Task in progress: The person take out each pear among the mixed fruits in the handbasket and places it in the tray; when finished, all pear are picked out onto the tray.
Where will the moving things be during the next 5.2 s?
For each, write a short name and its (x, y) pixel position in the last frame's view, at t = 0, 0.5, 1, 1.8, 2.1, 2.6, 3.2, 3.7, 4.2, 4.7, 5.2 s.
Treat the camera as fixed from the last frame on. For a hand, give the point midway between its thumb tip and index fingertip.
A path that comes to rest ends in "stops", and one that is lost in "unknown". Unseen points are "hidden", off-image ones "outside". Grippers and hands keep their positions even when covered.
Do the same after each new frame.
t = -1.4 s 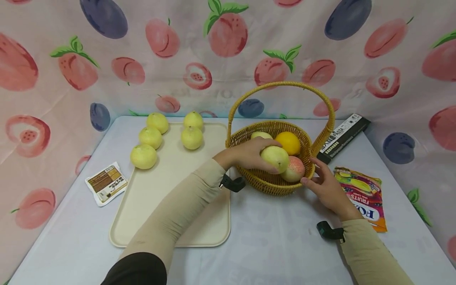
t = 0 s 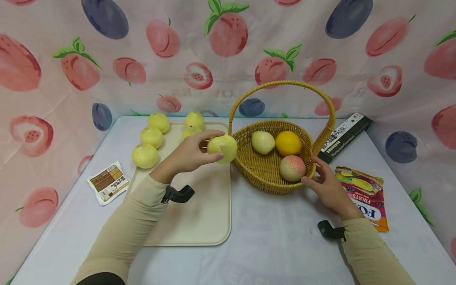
pale yellow pear: (222, 149) (207, 148) (194, 151) (189, 154) stops
left hand: (225, 145) (209, 144) (197, 146) (191, 147) (191, 148) (188, 148) (193, 151) (190, 149) (190, 148) (188, 143) (206, 149)

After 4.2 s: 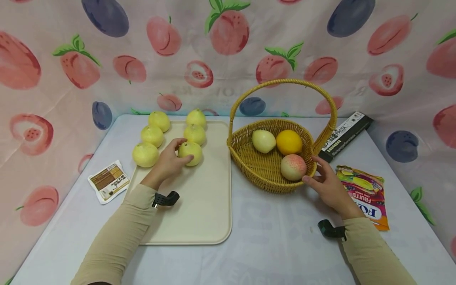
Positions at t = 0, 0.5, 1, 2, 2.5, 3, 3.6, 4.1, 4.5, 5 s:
pale yellow pear: (264, 141) (264, 141) (264, 141) (264, 141) (264, 141) (264, 142) (266, 145) (269, 149) (271, 152) (270, 155)
left hand: (191, 147) (189, 142) (206, 148) (268, 141) (269, 138) (270, 135) (270, 137) (270, 139) (272, 144) (275, 149)

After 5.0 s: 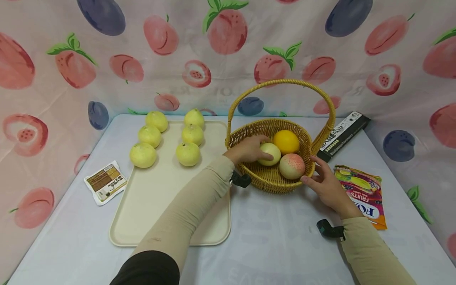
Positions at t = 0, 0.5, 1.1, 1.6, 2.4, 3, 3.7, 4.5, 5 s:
pale yellow pear: (269, 154) (270, 155) (272, 151) (268, 139) (252, 145) (218, 160) (186, 159) (164, 159) (165, 163)
left hand: (273, 149) (274, 152) (275, 148) (272, 136) (255, 140) (221, 156) (187, 156) (166, 152) (166, 158)

